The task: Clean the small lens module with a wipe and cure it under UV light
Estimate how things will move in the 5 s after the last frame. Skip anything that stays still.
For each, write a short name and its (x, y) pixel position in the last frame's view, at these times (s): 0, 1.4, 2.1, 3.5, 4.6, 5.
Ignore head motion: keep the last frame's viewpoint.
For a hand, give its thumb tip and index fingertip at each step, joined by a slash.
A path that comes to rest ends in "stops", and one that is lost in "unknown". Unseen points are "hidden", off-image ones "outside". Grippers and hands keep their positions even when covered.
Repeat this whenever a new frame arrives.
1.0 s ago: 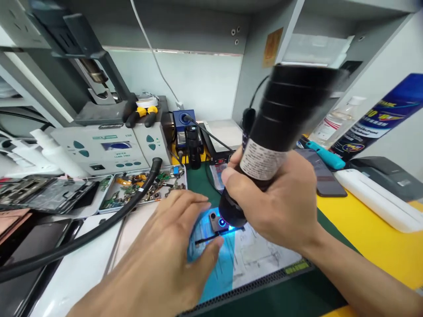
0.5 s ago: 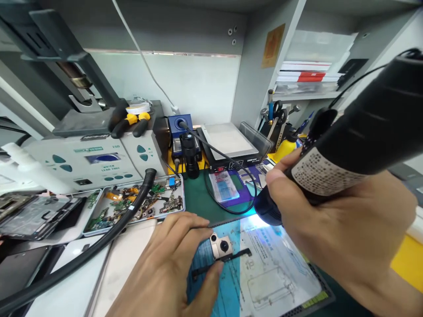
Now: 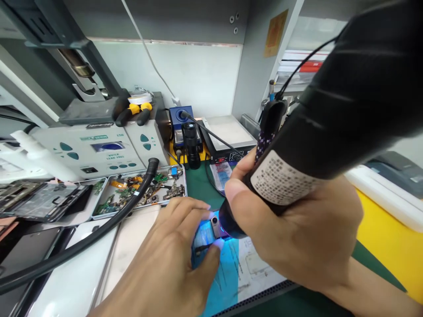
black UV flashlight: (304, 150) (243, 142) (260, 140) (379, 132) (275, 149) (244, 161)
small camera lens module with flex cable: hidden (213, 239) (213, 239) (224, 226) stops
right hand: (237, 177)/(239, 174) (199, 178)/(205, 177) (221, 173)/(227, 172) (331, 131)/(325, 125) (227, 176)/(230, 177) (215, 176)/(229, 189)

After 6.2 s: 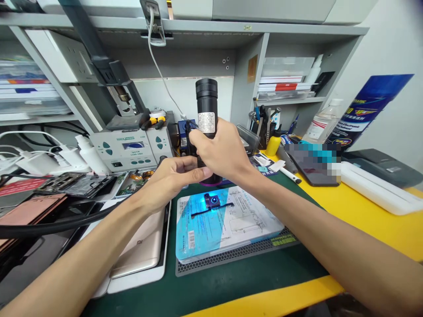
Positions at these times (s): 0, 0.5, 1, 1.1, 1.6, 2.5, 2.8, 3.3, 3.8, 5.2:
black UV flashlight: (208, 130) (206, 135) (206, 135) (208, 134) (215, 137) (222, 131) (217, 137) (219, 139) (220, 135) (226, 131)
left hand: (212, 171)/(211, 172) (223, 176)/(220, 153) (215, 176)/(211, 169) (215, 178)/(212, 170) (203, 185)/(202, 157) (202, 210)/(206, 191) (200, 209)/(209, 183) (199, 208)/(209, 177) (201, 203)/(207, 188) (199, 199)/(198, 200)
right hand: (197, 133)/(211, 143) (191, 138)/(200, 148) (197, 151)/(199, 150) (198, 151)/(199, 149) (201, 150)/(204, 145) (201, 149)/(213, 148) (200, 154)/(212, 153) (195, 159)/(209, 154) (196, 158)/(216, 156) (198, 160)/(202, 160)

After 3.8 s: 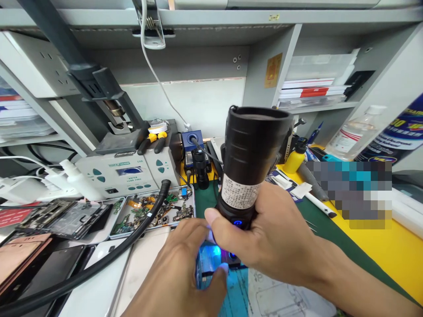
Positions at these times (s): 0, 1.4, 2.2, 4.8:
black UV flashlight: (243, 180) (255, 184) (246, 183) (231, 288)
left hand: (215, 264)/(223, 240) (214, 263)/(211, 260) (195, 243)/(213, 231) unknown
right hand: (210, 216)/(238, 215) (212, 218)/(218, 215) (208, 225)/(222, 227) unknown

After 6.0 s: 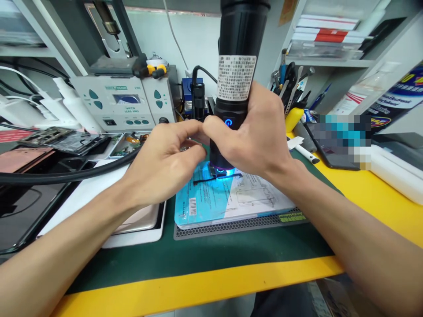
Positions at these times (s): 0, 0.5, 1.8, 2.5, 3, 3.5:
black UV flashlight: (235, 81) (238, 76) (301, 36) (359, 1) outside (323, 18)
left hand: (200, 151)/(210, 154) (203, 148)/(219, 148) (213, 162)/(206, 149) (206, 173)/(208, 161) (207, 173)/(207, 161) (210, 171)/(209, 160)
right hand: (209, 116)/(235, 118) (214, 111)/(234, 113) (255, 79)/(279, 78) (274, 64)/(286, 72) (271, 63)/(284, 73) (250, 81)/(261, 90)

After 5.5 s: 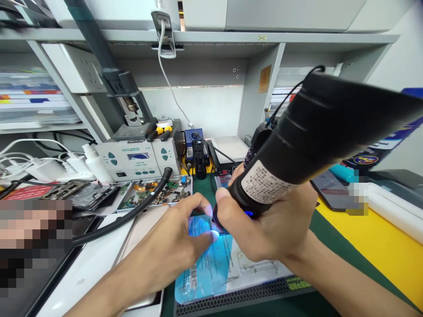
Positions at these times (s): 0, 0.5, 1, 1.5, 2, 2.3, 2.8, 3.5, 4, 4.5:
black UV flashlight: (288, 158) (293, 162) (283, 174) (263, 178) (255, 183) (260, 181) (265, 175) (294, 131) (267, 139) (251, 149)
right hand: (228, 192)/(232, 196) (227, 191)/(230, 195) (220, 189)/(231, 208) (210, 191)/(225, 205) (210, 189)/(236, 213) (210, 190)/(229, 211) (218, 194)/(229, 203) (248, 158)/(268, 169) (234, 174)/(256, 180) (224, 181)/(243, 185)

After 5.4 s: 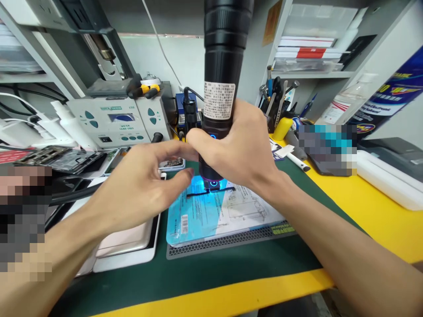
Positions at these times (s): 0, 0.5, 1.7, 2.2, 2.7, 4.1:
black UV flashlight: (220, 92) (216, 105) (241, 84) (236, 86) (225, 100) (219, 115)
right hand: (199, 127)/(213, 129) (198, 133)/(213, 135) (207, 120)/(223, 124) (203, 123)/(219, 125) (203, 130)/(216, 130) (197, 135)/(218, 133)

